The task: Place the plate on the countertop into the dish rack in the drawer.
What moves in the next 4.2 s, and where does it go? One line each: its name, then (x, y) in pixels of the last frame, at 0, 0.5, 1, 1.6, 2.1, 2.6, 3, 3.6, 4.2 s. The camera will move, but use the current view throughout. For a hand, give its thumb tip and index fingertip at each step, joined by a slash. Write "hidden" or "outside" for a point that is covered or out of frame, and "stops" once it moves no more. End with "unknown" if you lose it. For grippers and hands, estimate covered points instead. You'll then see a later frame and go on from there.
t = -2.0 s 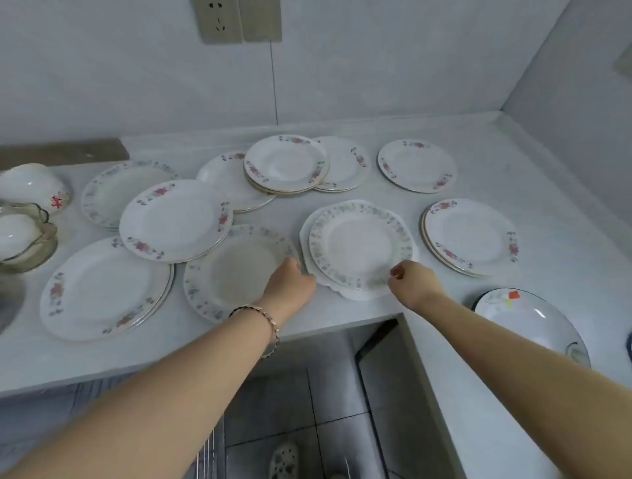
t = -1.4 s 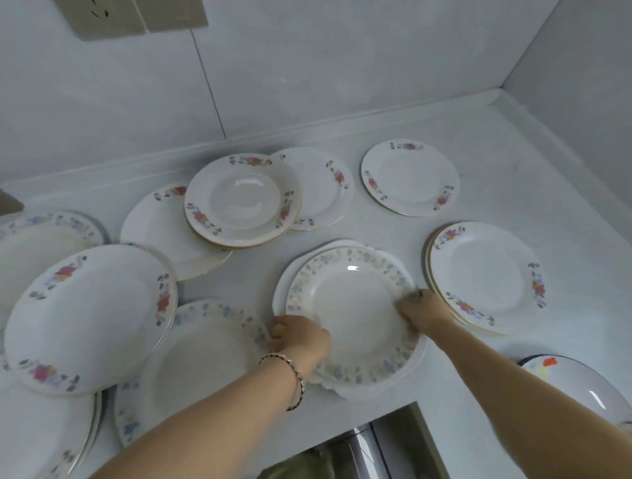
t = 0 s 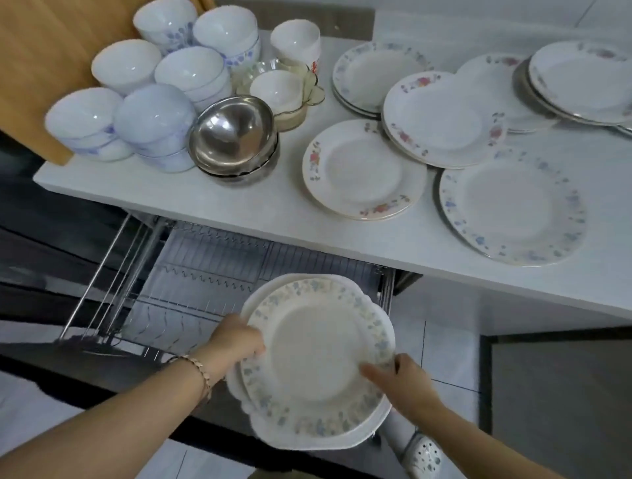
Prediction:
blue floral plate stacked on scalloped white dishes: (314, 358) (314, 306) (330, 301) (331, 295) (340, 304) stops
gold-rimmed pink floral plates: (443, 119) (443, 119) (443, 119) (443, 119) (443, 119) (443, 119) (445, 119) (422, 176) (293, 346)
left hand: (258, 347)/(258, 336) (278, 293)/(275, 282) (295, 284)/(289, 283) (298, 291)/(293, 288) (337, 297)/(346, 303) (456, 197)/(451, 199) (415, 155)/(401, 149) (390, 234)/(376, 207) (246, 389)/(254, 358)
right hand: (360, 364)/(379, 368) (336, 325)/(353, 333) (353, 330)/(365, 335) (354, 329)/(355, 327) (378, 329)/(375, 332) (551, 203)/(533, 207) (490, 144)/(485, 141) (484, 210)/(480, 195) (329, 394)/(334, 381)

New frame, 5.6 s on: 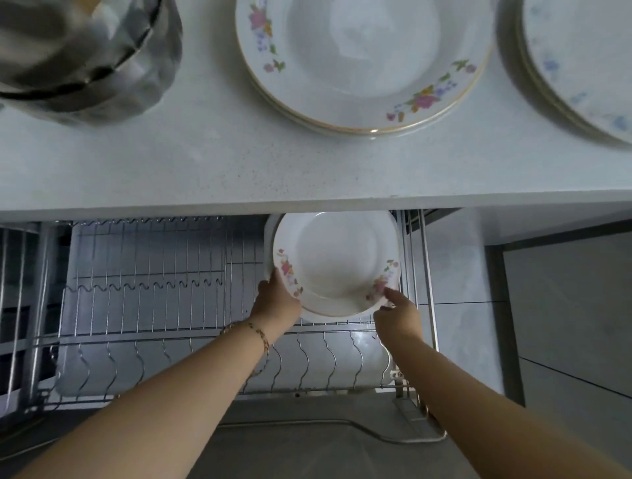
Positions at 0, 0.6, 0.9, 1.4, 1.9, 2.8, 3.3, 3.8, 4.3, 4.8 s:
gold-rimmed pink floral plates: (336, 257) (395, 282) (395, 282) (395, 282) (395, 282) hidden hidden hidden hidden hidden
white plate with blue floral rim: (591, 54) (591, 54) outside outside (339, 362) (337, 266) (337, 258) (346, 251) stops
stack of gold-rimmed pink floral plates: (365, 40) (365, 40) (365, 40) (365, 40) (365, 40) (365, 40) (365, 40) (367, 24) (382, 105) (320, 390)
left hand: (298, 295)/(292, 271) (557, 97)/(562, 105) (545, 87)/(523, 76) (494, 265)/(465, 205) (255, 364)/(260, 336) (284, 299)/(287, 280) (295, 291)/(299, 278) (275, 56)/(258, 76) (279, 161)/(267, 123) (232, 440)/(241, 402)
right hand: (383, 317)/(378, 286) outside outside outside (421, 337)/(415, 345) (364, 317)/(359, 320) (377, 312)/(375, 316) outside (481, 110)/(475, 130) (407, 392)/(409, 371)

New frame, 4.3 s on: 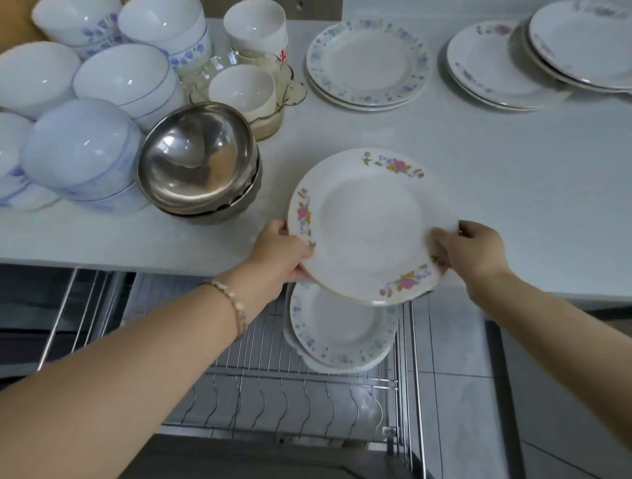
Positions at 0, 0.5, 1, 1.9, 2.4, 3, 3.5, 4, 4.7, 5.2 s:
stack of gold-rimmed pink floral plates: (373, 226) (320, 417) (339, 337) (341, 317) (364, 328) stops
stack of gold-rimmed pink floral plates: outside outside outside outside outside outside outside outside outside (417, 407)
left hand: (308, 254)/(303, 229) (252, 449)/(262, 419) (288, 340)/(289, 331) (303, 342)/(307, 342) (455, 319)/(470, 334) outside outside outside outside (357, 452)/(342, 405)
right hand: (434, 234)/(434, 244) (384, 429)/(389, 415) (382, 356)/(384, 353) (369, 352)/(366, 355) (532, 360)/(523, 363) outside outside outside outside (483, 417)/(483, 388)

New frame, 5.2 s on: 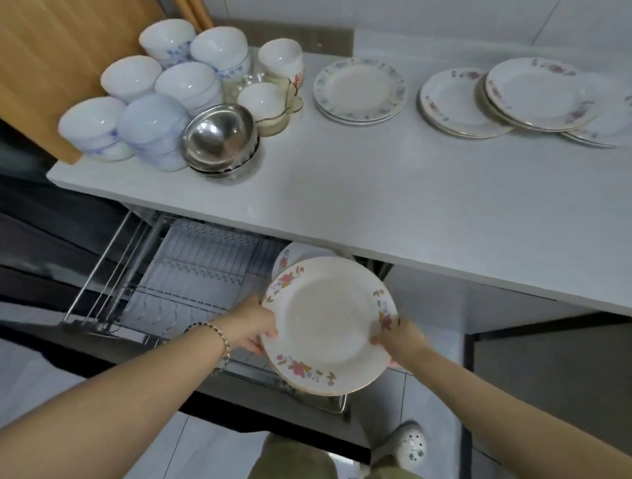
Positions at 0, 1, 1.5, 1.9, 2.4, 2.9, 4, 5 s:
stack of gold-rimmed pink floral plates: (329, 325) (306, 279) (307, 280) (318, 271) stops
black-rimmed plates with orange flowers: outside outside outside outside outside outside (528, 367) (306, 279)
left hand: (276, 334)/(278, 313) (270, 279)/(274, 272) (279, 296)/(274, 284) (345, 293)/(351, 302) outside outside (458, 354)/(453, 330) (271, 271)/(281, 265)
right hand: (371, 338)/(385, 329) (316, 320)/(313, 319) (319, 323)/(314, 323) (404, 319)/(402, 315) outside outside (614, 384)/(625, 415) (340, 297)/(335, 291)

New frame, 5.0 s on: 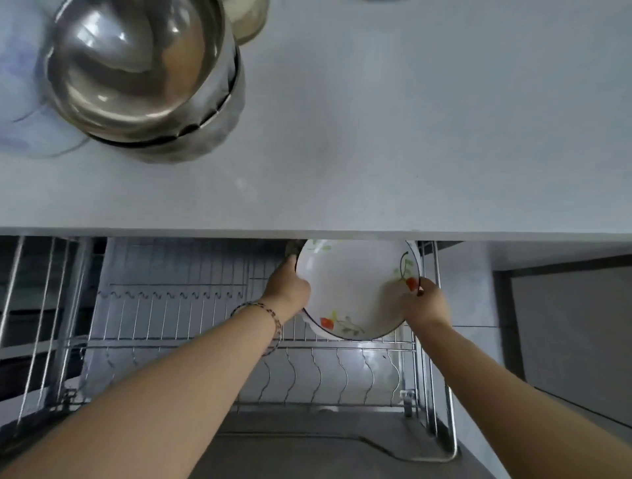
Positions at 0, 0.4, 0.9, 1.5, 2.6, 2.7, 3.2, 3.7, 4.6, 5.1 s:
black-rimmed plates with orange flowers: (357, 282) (355, 276) (354, 270) stops
stack of small pink floral plates: outside outside outside outside outside outside outside outside outside (181, 320)
left hand: (298, 280)/(306, 265) (302, 265)/(305, 237) (338, 313)/(345, 311) outside outside outside outside outside (150, 464)/(149, 439) (156, 324)/(155, 319)
right hand: (412, 295)/(400, 288) (408, 282)/(400, 271) (421, 329)/(417, 320) outside outside outside outside outside (322, 407)/(335, 411) (262, 326)/(268, 320)

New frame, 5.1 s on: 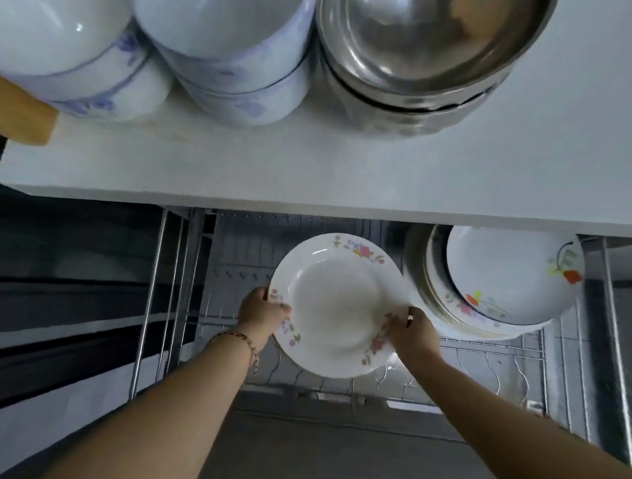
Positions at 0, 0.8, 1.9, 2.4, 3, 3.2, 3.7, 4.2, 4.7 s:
stack of small pink floral plates: (339, 305) (342, 267) (349, 258) stops
left hand: (287, 307)/(280, 301) (299, 267)/(295, 259) outside unknown
right hand: (394, 318)/(394, 313) (393, 303)/(383, 299) outside unknown

